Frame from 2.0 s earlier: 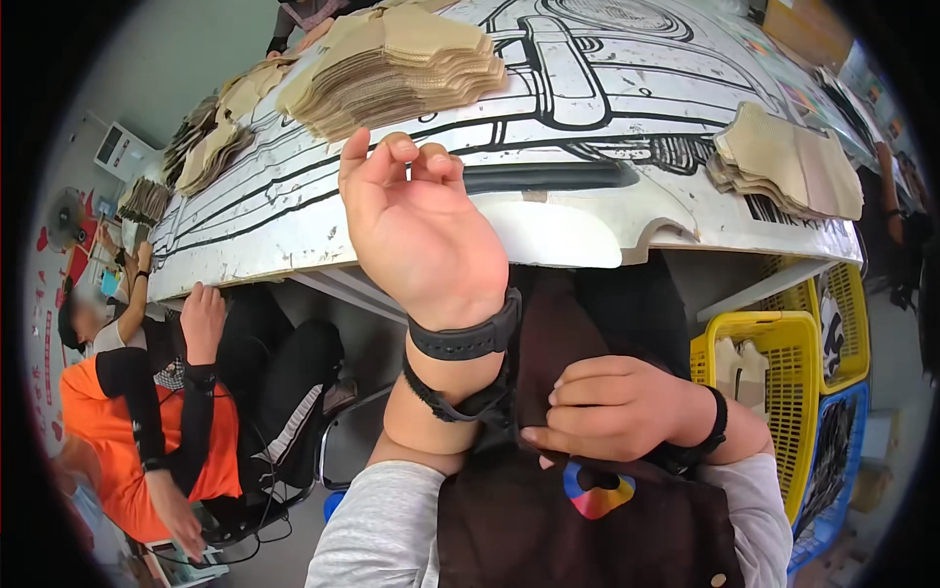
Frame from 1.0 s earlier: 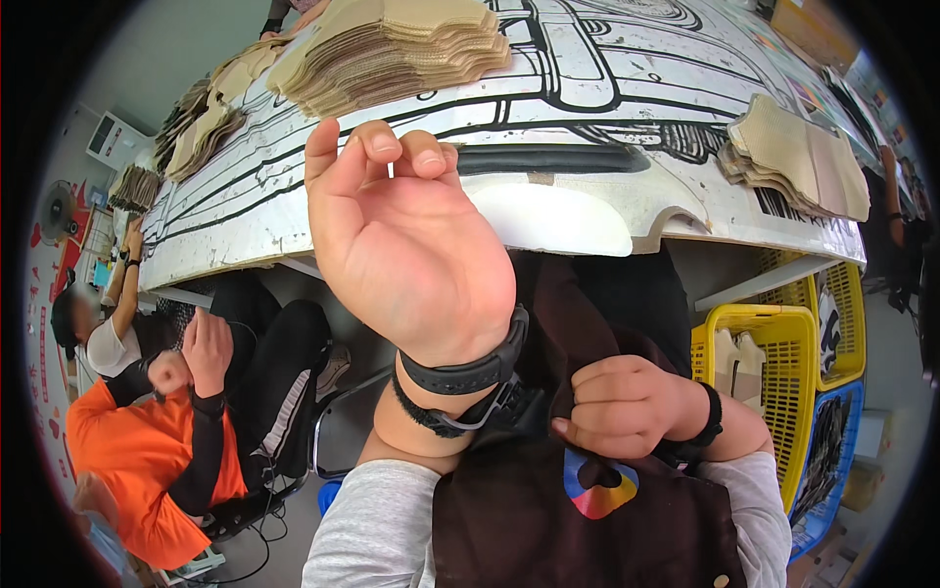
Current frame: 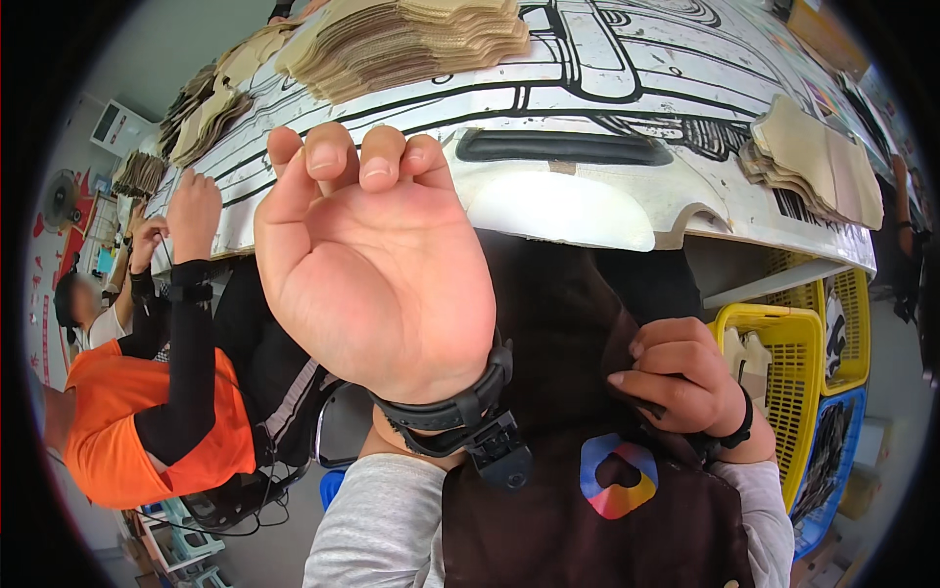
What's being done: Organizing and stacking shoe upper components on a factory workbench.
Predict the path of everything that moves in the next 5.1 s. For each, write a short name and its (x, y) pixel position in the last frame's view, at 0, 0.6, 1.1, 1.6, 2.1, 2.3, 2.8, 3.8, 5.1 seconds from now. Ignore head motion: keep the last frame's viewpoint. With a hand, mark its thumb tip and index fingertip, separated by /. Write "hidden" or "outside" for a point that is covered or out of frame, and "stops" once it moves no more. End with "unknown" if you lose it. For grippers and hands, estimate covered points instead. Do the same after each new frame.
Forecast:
left hand: (297, 167)/(290, 147) (312, 168)/(304, 141) (416, 139)/(392, 118) (413, 137)/(390, 121) (407, 138)/(380, 120) (409, 137)/(384, 122) (400, 135)/(375, 121) (337, 158)/(336, 140) (627, 446)/(686, 358)
right hand: (627, 377)/(626, 378) (615, 418)/(599, 408) (583, 467)/(549, 452) (572, 441)/(572, 438) (564, 439)/(560, 440) (570, 437)/(567, 434) (572, 430)/(568, 429) (585, 385)/(584, 366) (722, 399)/(735, 378)

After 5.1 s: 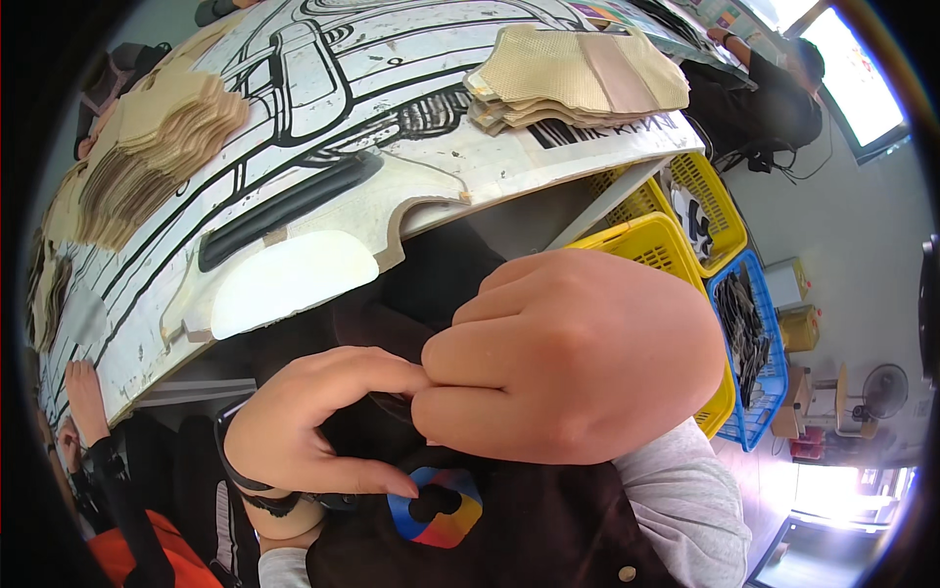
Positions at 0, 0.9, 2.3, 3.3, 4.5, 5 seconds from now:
left hand: (413, 497)/(427, 389) (140, 310)/(135, 282) (113, 322)/(106, 310) (125, 323)/(118, 308) (79, 385)/(72, 372) unknown
right hand: (483, 418)/(479, 395) (444, 473)/(429, 463) (399, 500)/(374, 493) (409, 510)/(388, 504) (550, 300)/(521, 292) (545, 328)/(563, 330)

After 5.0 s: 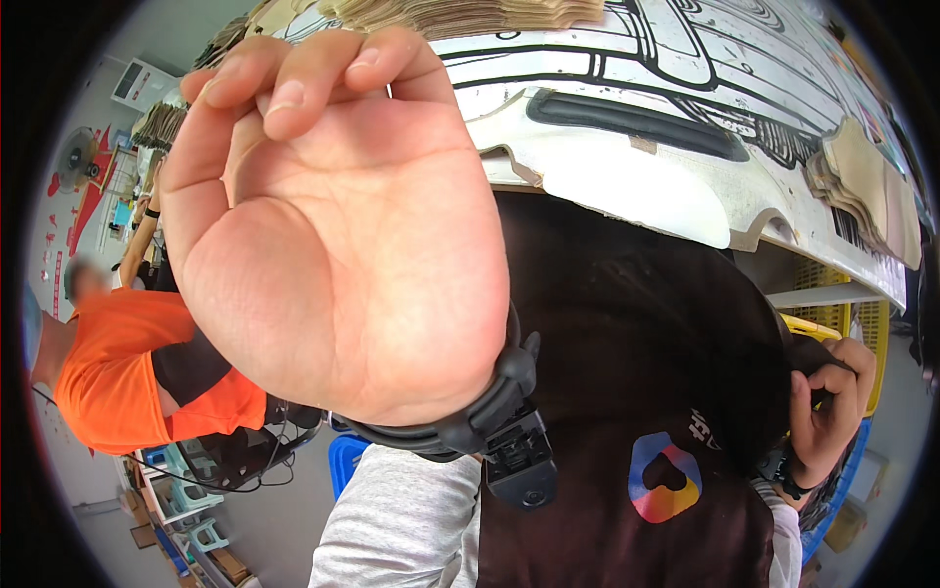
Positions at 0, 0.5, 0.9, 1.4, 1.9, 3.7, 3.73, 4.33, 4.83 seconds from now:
left hand: (225, 85)/(216, 118) (469, 4)/outside (652, 61)/(603, 36) (638, 79)/(600, 52) (616, 75)/(580, 51) (387, 70)/(374, 56) (372, 75)/(360, 60) (300, 105)/(289, 95) (300, 107)/(290, 92)
right hand: (803, 375)/(820, 385) (749, 429)/(755, 426) (656, 487)/(655, 452) (661, 433)/(655, 418) (660, 431)/(657, 417) (691, 393)/(681, 379) (693, 391)/(682, 377) (692, 380)/(680, 370) (693, 383)/(683, 373)

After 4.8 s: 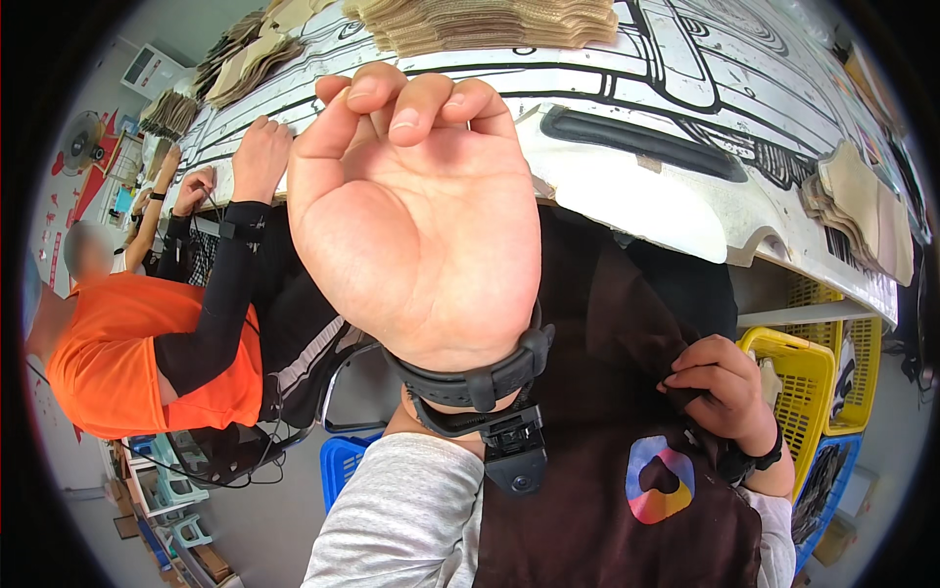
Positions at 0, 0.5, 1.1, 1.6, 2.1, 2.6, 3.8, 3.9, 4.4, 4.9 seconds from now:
left hand: (343, 104)/(334, 89) (598, 104)/(569, 87) (590, 108)/(558, 96) (599, 119)/(576, 109) unknown
right hand: (686, 391)/(676, 379) (656, 448)/(643, 439) (638, 422)/(629, 418) (632, 434)/(624, 427) (629, 438)/(620, 432) (656, 420)/(657, 415) unknown

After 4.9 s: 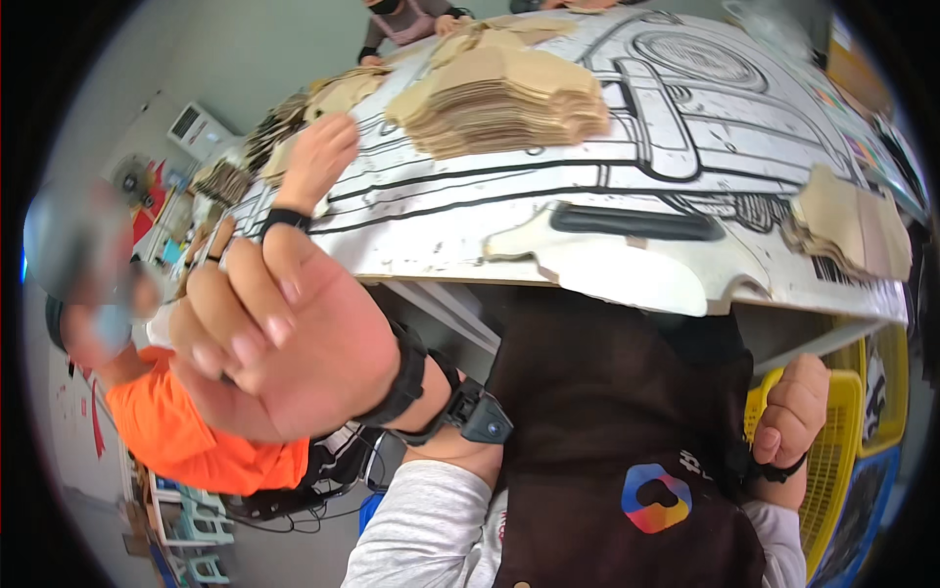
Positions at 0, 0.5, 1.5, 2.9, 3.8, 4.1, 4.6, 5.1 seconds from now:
beige mesh shoe upper with brown center panel: (485, 66) (485, 66) (485, 66) (485, 66) (485, 66) (485, 66) (492, 69) (664, 51)
left hand: (174, 377)/(215, 377) (190, 483)/(212, 476) (543, 348)/(551, 352) (588, 163)/(590, 154) (477, 220)/(471, 208) (442, 103)/(431, 88) (439, 87)/(453, 82) (617, 109)/(654, 79)
right hand: (756, 429)/(772, 421) (716, 421)/(740, 414) (817, 395)/(818, 397) (563, 390)/(571, 355) (801, 242)/(798, 242) (784, 254)/(780, 250) (794, 260)/(788, 262) (631, 338)/(601, 190)

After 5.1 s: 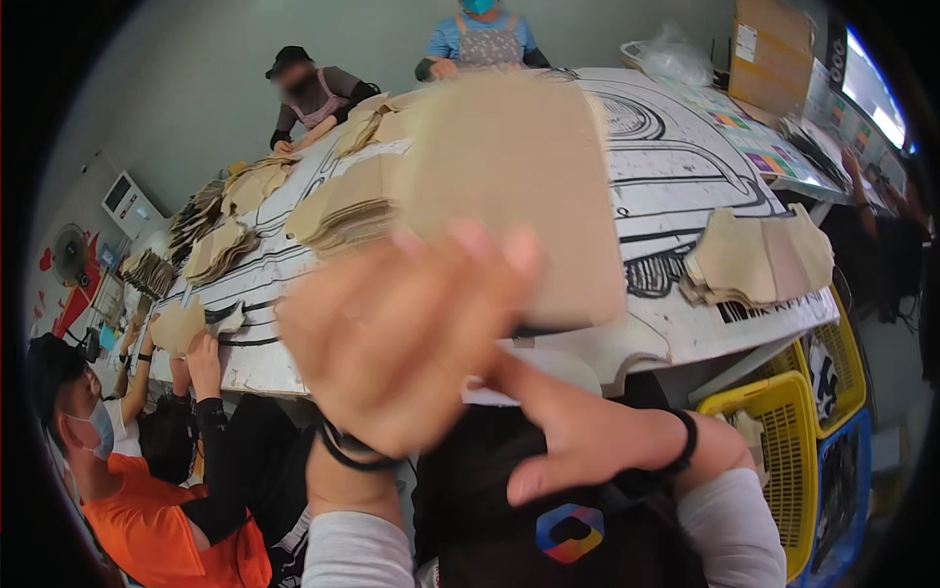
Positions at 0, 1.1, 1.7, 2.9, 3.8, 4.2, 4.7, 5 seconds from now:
beige mesh shoe upper with brown center panel: (507, 198) (559, 362) (548, 305) (539, 309) (536, 318) stops
left hand: (457, 282)/(486, 253) (488, 404)/(464, 365) (480, 357)/(465, 334) (480, 355)/(466, 338) (486, 361)/(475, 338) (489, 365)/(481, 345) (490, 364)/(481, 339) (489, 364)/(484, 346)
right hand: (500, 479)/(466, 340) (581, 397)/(593, 354) (563, 348)/(580, 305) (576, 352)/(581, 324) stops

